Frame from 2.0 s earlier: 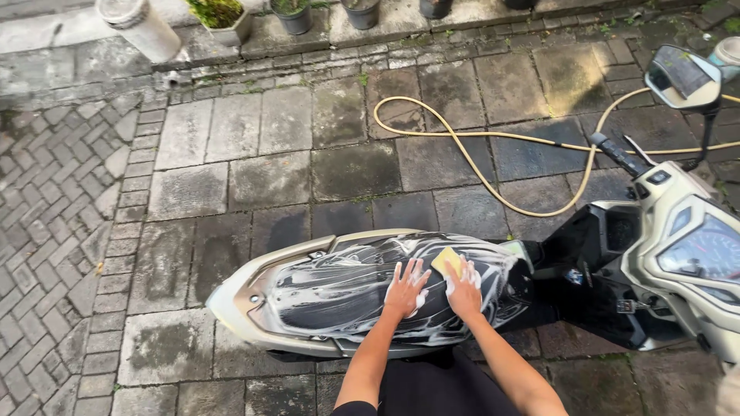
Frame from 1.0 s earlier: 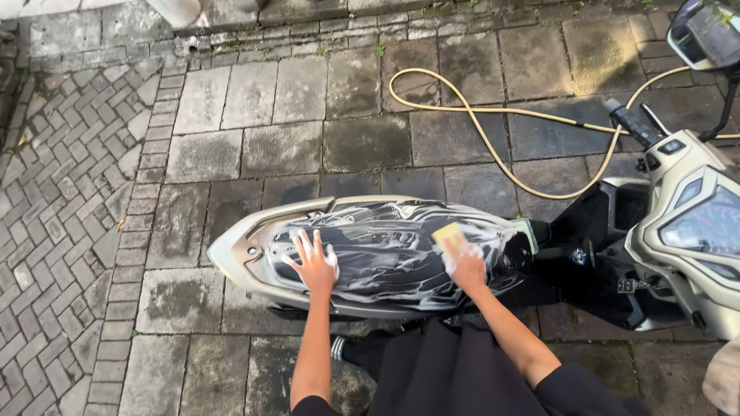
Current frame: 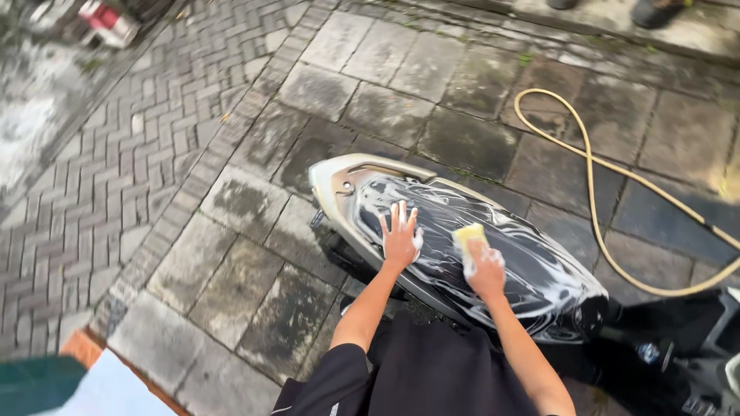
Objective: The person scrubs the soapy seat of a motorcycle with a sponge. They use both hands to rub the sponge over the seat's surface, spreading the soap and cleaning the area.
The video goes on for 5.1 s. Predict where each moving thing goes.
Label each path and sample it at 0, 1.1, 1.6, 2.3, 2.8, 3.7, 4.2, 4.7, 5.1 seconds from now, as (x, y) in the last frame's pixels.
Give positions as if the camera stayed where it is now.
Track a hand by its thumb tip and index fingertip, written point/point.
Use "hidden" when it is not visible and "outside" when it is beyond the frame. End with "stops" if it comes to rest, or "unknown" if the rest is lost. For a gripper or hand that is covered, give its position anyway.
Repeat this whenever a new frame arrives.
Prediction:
yellow sponge: (471, 239) (433, 206) (429, 214) (415, 225) (470, 218) (443, 205) (422, 207) (419, 197) (496, 203)
left hand: (420, 229)/(416, 208) (394, 220)/(391, 199) (384, 215)/(386, 199) (385, 219)/(386, 200) (390, 221)/(387, 200) (383, 218)/(385, 202) (386, 218)/(386, 200) (388, 215)/(388, 198) (394, 217)/(392, 197)
right hand: (469, 257)/(474, 237) (418, 217)/(428, 200) (421, 230)/(425, 215) (412, 243)/(413, 220) (457, 237)/(478, 219) (440, 220)/(445, 207) (423, 223)/(427, 207) (421, 213)/(423, 197) (490, 214)/(501, 201)

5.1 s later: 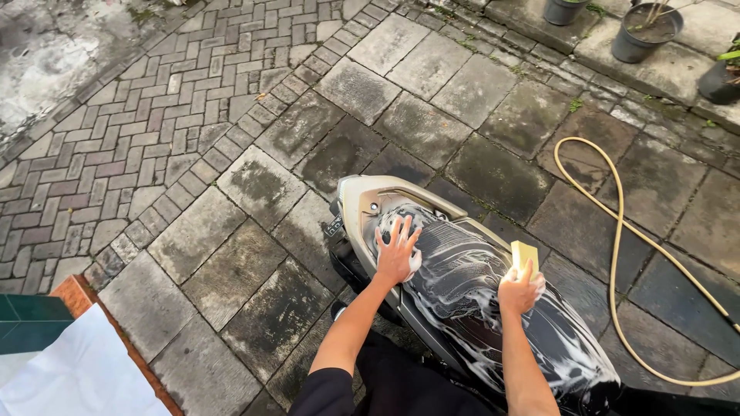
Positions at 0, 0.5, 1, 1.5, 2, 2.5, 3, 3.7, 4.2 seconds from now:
yellow sponge: (525, 259) (433, 240) (513, 291) (495, 265) (460, 268) (529, 285) (437, 242) (482, 275) (473, 256)
left hand: (417, 251)/(419, 229) (416, 254)/(418, 231) (413, 253)/(417, 231) (414, 251)/(418, 230) (413, 252)/(417, 229) (418, 255)/(417, 228) (412, 257)/(412, 226) (422, 264)/(419, 237) (410, 287)/(418, 258)
right hand: (516, 268)/(531, 259) (424, 256)/(436, 241) (504, 306)/(520, 291) (486, 265)/(508, 259) (453, 278)/(464, 263) (518, 279)/(541, 276) (430, 256)/(432, 239) (468, 272)/(486, 272) (460, 260)/(471, 246)

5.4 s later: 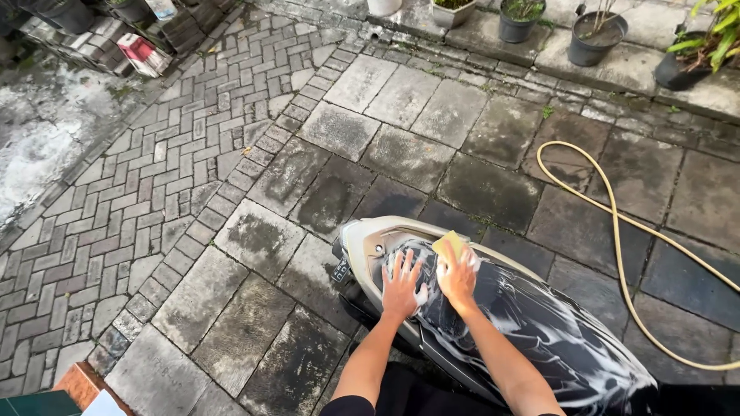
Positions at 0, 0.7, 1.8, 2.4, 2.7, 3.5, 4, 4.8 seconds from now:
yellow sponge: (451, 248) (454, 241) (452, 267) (442, 265) (450, 291) (473, 308) (549, 315) (570, 352)
left hand: (422, 287)/(420, 260) (424, 280)/(420, 255) (421, 279)/(408, 249) (415, 270)/(408, 252) (412, 267)/(409, 253) (431, 280)/(428, 255) stops
right hand: (441, 260)/(444, 243) (449, 254)/(453, 239) (446, 282)/(450, 263) (437, 278)/(438, 264) (446, 303)/(447, 288) (465, 323)/(465, 305) (535, 321)/(545, 304) (553, 353)/(567, 337)

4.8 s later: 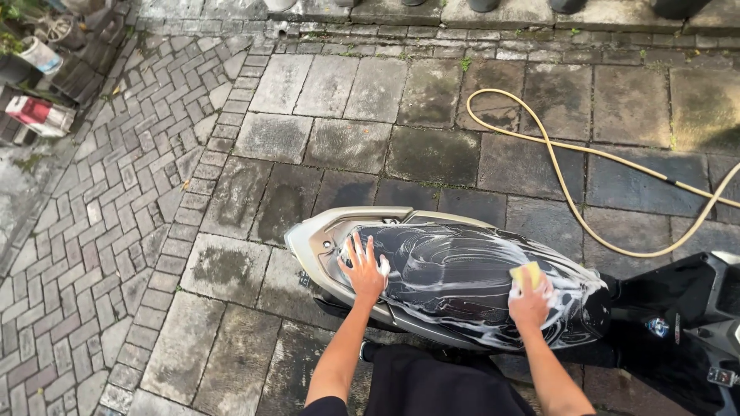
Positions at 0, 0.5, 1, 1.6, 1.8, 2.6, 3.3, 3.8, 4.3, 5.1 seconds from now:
yellow sponge: (526, 277) (413, 274) (548, 272) (411, 246) (425, 270) (520, 236) (437, 261) (536, 262) (418, 240) (514, 245)
right hand: (512, 283)/(520, 265) (414, 291)/(412, 276) (537, 284)/(538, 265) (408, 256)/(405, 242) (422, 285)/(419, 271) (514, 241)/(522, 227) (440, 276)/(436, 262) (523, 267)/(536, 249) (415, 255)/(416, 241) (498, 251)/(514, 233)

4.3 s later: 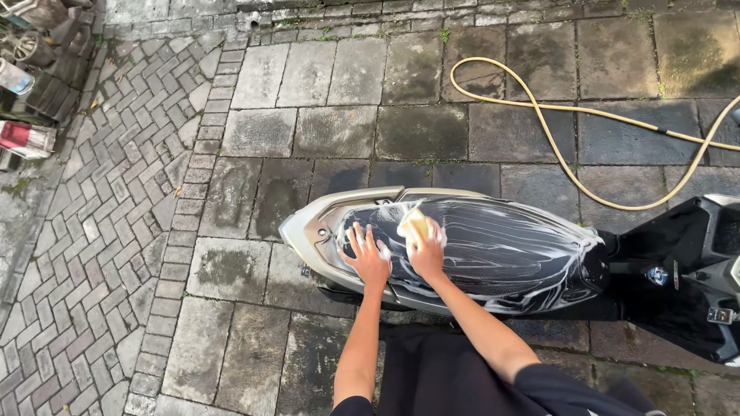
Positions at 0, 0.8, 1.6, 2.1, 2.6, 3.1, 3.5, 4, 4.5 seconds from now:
yellow sponge: (413, 225) (509, 225) (472, 266) (491, 245) (457, 272) (533, 242) (412, 241) (513, 255) (454, 198)
left hand: (375, 241)/(367, 226) (376, 241)/(368, 226) (373, 242)/(368, 228) (396, 248)/(387, 230) (403, 247)/(397, 230) (397, 247)/(389, 228) (403, 252)/(396, 228) (392, 247)/(374, 230) (366, 230)/(347, 217)
right hand: (410, 241)/(410, 226) (493, 232)/(508, 213) (472, 282)/(464, 261) (480, 256)/(487, 239) (459, 288)/(450, 269) (524, 258)/(529, 236) (411, 254)/(409, 240) (508, 271)/(507, 249) (447, 204)/(448, 193)

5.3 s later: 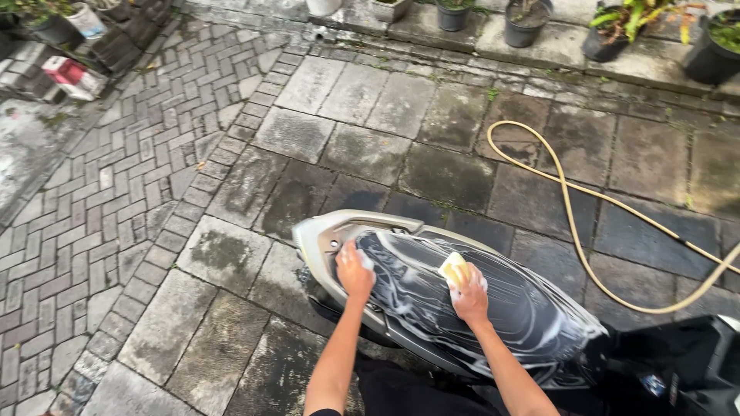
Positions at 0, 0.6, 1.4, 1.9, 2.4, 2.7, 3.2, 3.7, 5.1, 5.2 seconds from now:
yellow sponge: (454, 269) (538, 273) (493, 269) (530, 271) (495, 292) (567, 303) (403, 248) (440, 276) (401, 289) (404, 298)
left hand: (360, 249)/(354, 240) (360, 253)/(353, 242) (359, 250)/(354, 241) (355, 253)/(352, 243) (356, 253)/(354, 244) (358, 252)/(354, 243) (357, 250)/(353, 242) (352, 250)/(353, 238) (380, 270)/(374, 245) (377, 266)/(372, 242)
right hand: (451, 283)/(454, 267) (532, 276)/(545, 273) (483, 276)/(489, 262) (524, 276)/(533, 261) (486, 302)/(490, 284) (554, 301)/(564, 292) (400, 257)/(407, 242) (432, 286)/(448, 269) (391, 298)/(406, 279) (393, 309)/(397, 290)

